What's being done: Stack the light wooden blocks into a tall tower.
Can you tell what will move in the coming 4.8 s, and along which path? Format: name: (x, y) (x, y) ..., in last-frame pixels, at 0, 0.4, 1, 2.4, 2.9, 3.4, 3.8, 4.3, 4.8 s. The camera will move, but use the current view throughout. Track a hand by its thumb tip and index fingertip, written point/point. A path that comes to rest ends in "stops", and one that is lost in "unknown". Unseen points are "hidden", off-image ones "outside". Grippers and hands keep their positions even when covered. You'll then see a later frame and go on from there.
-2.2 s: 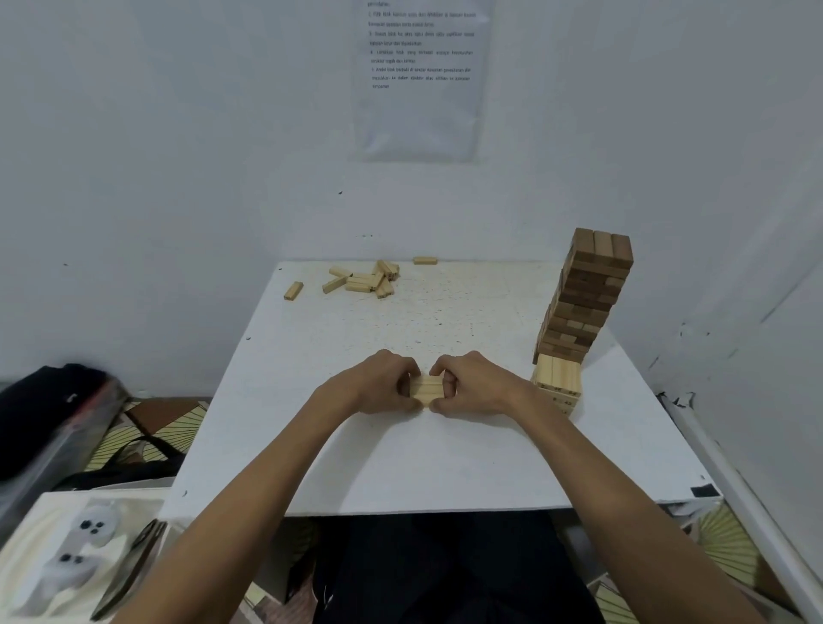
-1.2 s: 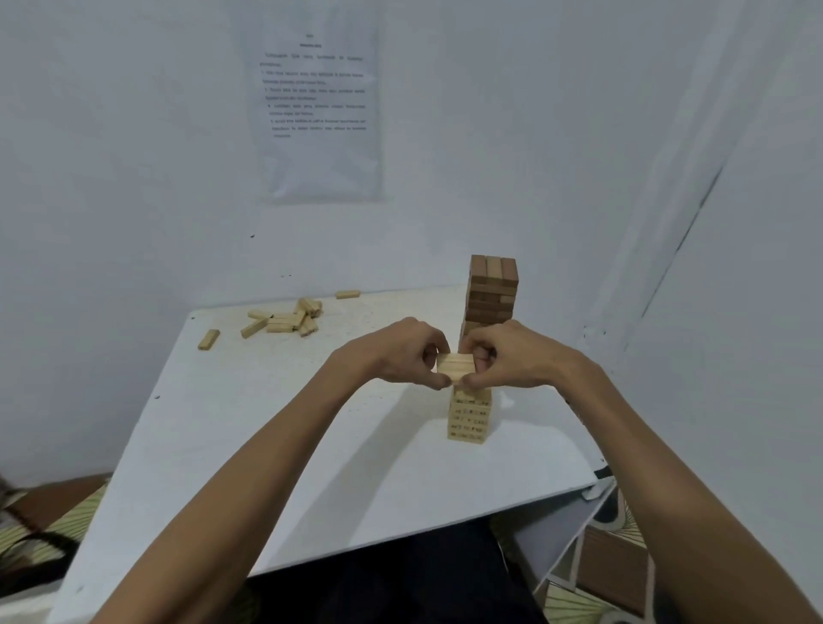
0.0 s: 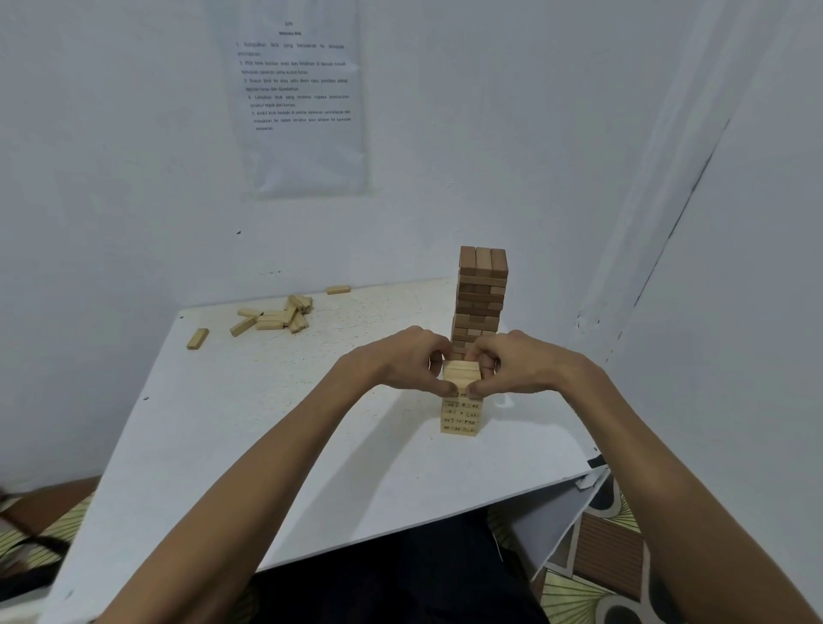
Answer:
row of three light wooden blocks: hidden hidden hidden hidden hidden hidden (264, 357) (311, 421) (305, 417)
left hand: (455, 388)/(449, 367) (453, 389)/(453, 367) (450, 369)/(448, 350) (193, 350)/(187, 342) (241, 331)/(222, 331) (236, 331)/(229, 336) (255, 362)/(249, 363) (299, 422)/(295, 429) (283, 429)/(292, 419)
right hand: (466, 393)/(469, 368) (467, 392)/(470, 367) (465, 361)/(474, 355) (268, 333)/(268, 317) (274, 322)/(266, 319) (278, 327)/(270, 326) (291, 365)/(278, 345) (334, 427)/(315, 411) (331, 417)/(306, 398)

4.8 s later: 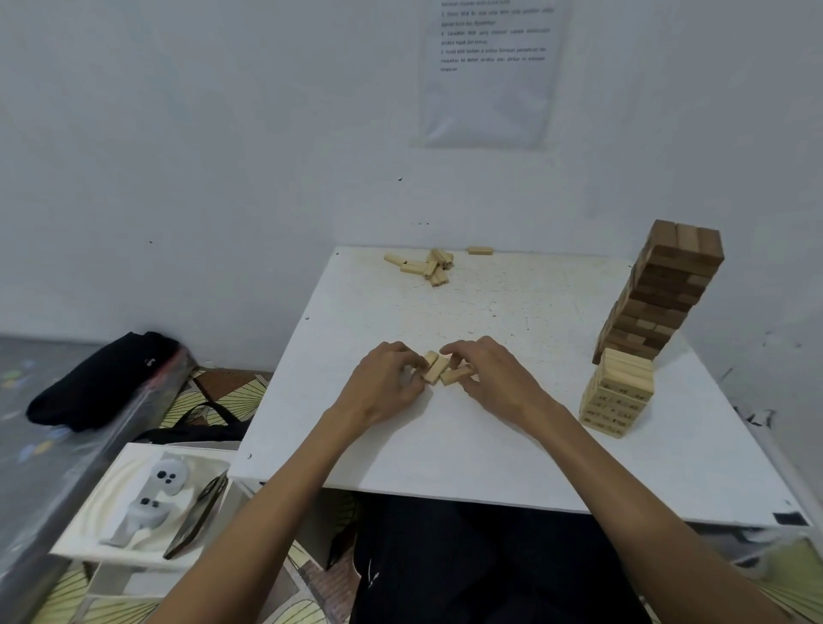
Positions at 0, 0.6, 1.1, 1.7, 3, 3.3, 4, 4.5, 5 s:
row of three light wooden blocks: (440, 369) (449, 375) (448, 375) (449, 377) (609, 343) (631, 359) (631, 364) stops
left hand: (419, 375)/(427, 368) (445, 393)/(441, 363) (444, 395)/(444, 366) (446, 395)/(444, 366) (605, 361)/(606, 329) (624, 375)/(625, 344) (625, 381)/(621, 349) (611, 375)/(609, 333) (543, 323)/(547, 309)
right hand: (465, 376)/(444, 352) (459, 395)/(458, 362) (451, 395)/(452, 367) (451, 394)/(451, 363) (614, 361)/(616, 331) (637, 378)/(635, 348) (635, 384)/(637, 353) (658, 354)/(645, 345) (576, 324)/(576, 308)

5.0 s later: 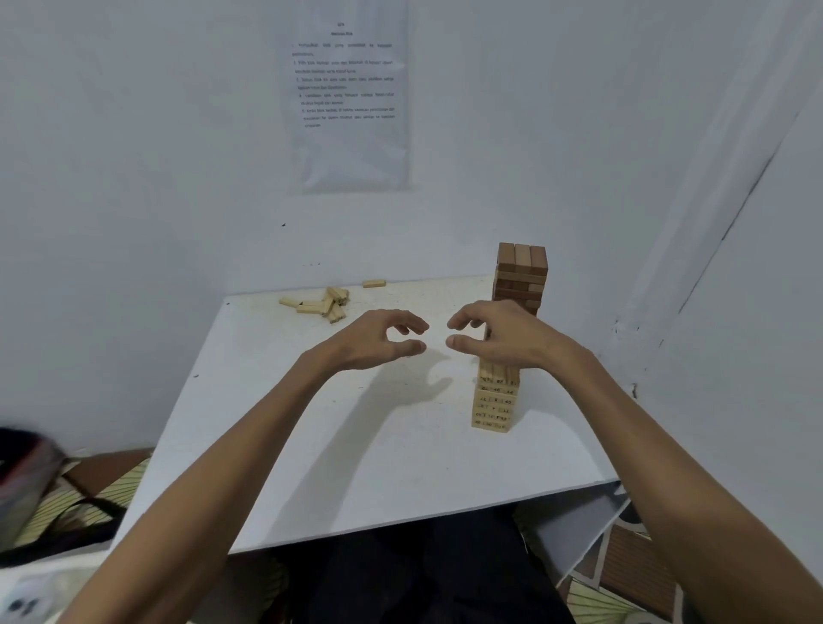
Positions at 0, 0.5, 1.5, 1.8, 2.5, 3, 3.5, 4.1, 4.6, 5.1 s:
row of three light wooden blocks: hidden hidden (338, 309) (342, 316) (349, 359) (363, 416) (361, 414) (361, 415) (361, 415) (376, 367)
left hand: (423, 342)/(427, 329) (319, 321)/(321, 316) (333, 307)/(324, 309) (331, 308)/(325, 313) (318, 350)/(325, 343) (330, 412)/(344, 398) (360, 430)/(358, 397) (355, 429)/(350, 404) (354, 430)/(349, 407) (371, 384)/(367, 359)
right hand: (448, 338)/(449, 324) (361, 325)/(362, 314) (332, 311)/(348, 307) (339, 322)/(350, 313) (356, 368)/(360, 346) (373, 428)/(368, 384) (369, 429)/(363, 394) (374, 428)/(363, 399) (370, 433)/(362, 403) (383, 382)/(380, 353)

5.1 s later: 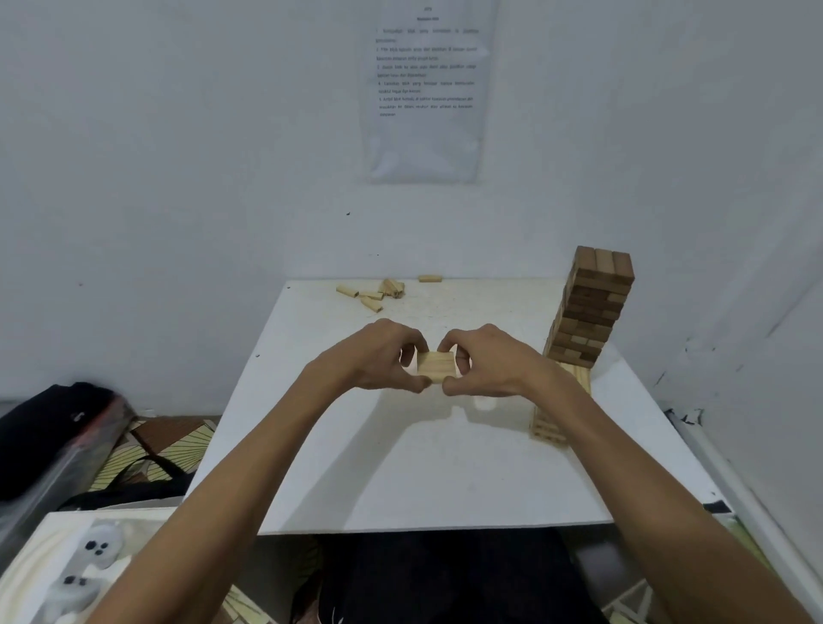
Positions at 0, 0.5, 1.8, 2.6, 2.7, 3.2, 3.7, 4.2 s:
row of three light wooden blocks: (436, 367) (522, 351) (570, 373) stops
left hand: (430, 383)/(426, 357) (516, 366)/(510, 340) (562, 385)/(558, 360) (557, 392)/(559, 368) (555, 391)/(559, 369) (553, 395)/(559, 364) (551, 397)/(557, 369) (549, 388)/(550, 337)
right hand: (443, 383)/(440, 352) (534, 369)/(527, 337) (580, 393)/(575, 363) (579, 397)/(574, 366) (578, 397)/(574, 366) (579, 400)/(572, 363) (584, 406)/(578, 369) (567, 386)/(574, 343)

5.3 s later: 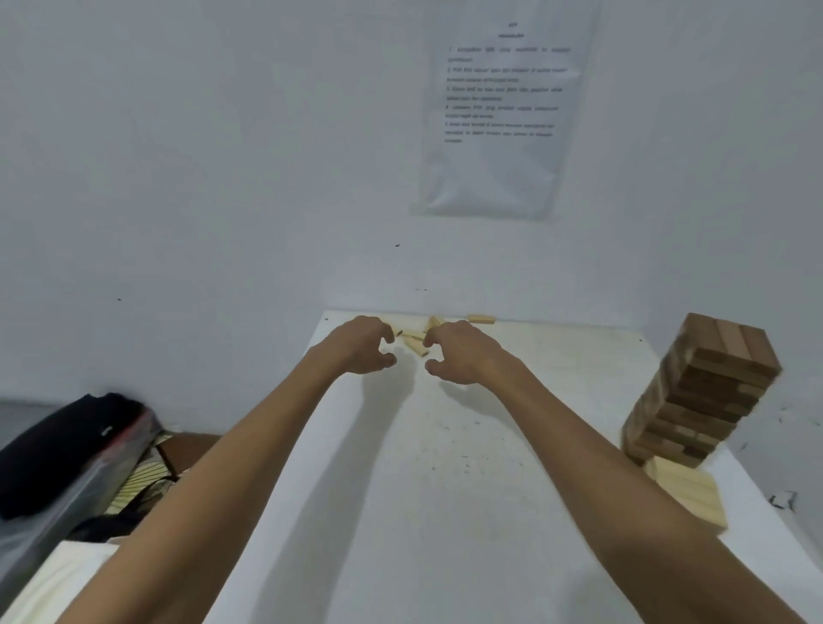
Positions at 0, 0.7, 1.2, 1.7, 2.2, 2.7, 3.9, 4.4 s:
row of three light wooden blocks: hidden (406, 335) (412, 350) (447, 459) (461, 482) (463, 483) (484, 434) (605, 440)
left hand: (395, 356)/(391, 337) (379, 331)/(389, 322) (386, 342)/(377, 343) (417, 437)/(417, 432) (438, 502)/(445, 451) (453, 503)/(459, 463) (484, 461)/(481, 416) (603, 464)/(598, 421)
right hand: (429, 361)/(426, 340) (424, 342)/(420, 327) (421, 360)/(426, 335) (461, 476)/(451, 425) (485, 479)/(482, 455) (471, 509)/(463, 466) (487, 459)/(484, 414) (610, 468)/(606, 423)

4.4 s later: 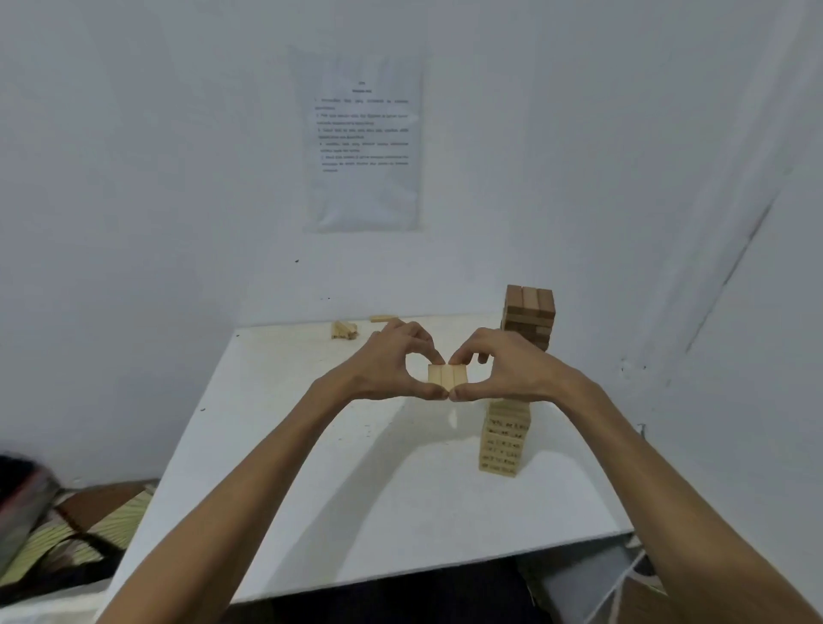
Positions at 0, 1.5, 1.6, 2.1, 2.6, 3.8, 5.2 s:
row of three light wooden blocks: (447, 377) (510, 398) stops
light wooden block: (382, 318) (382, 318) (382, 318) (382, 318) (382, 318) (374, 317) (368, 401)
light wooden block: (343, 329) (343, 329) (343, 329) (343, 329) (343, 329) (340, 324) (341, 388)
left hand: (446, 393)/(445, 367) (505, 415)/(507, 381) (506, 417)/(505, 379) (481, 414)/(485, 376) (471, 391)/(472, 368) (341, 334)/(343, 317) (348, 388)/(336, 393)
right hand: (451, 395)/(452, 368) (516, 415)/(513, 381) (518, 402)/(515, 369) (514, 412)/(512, 376) (481, 379)/(485, 359) (376, 328)/(376, 321) (375, 395)/(372, 395)

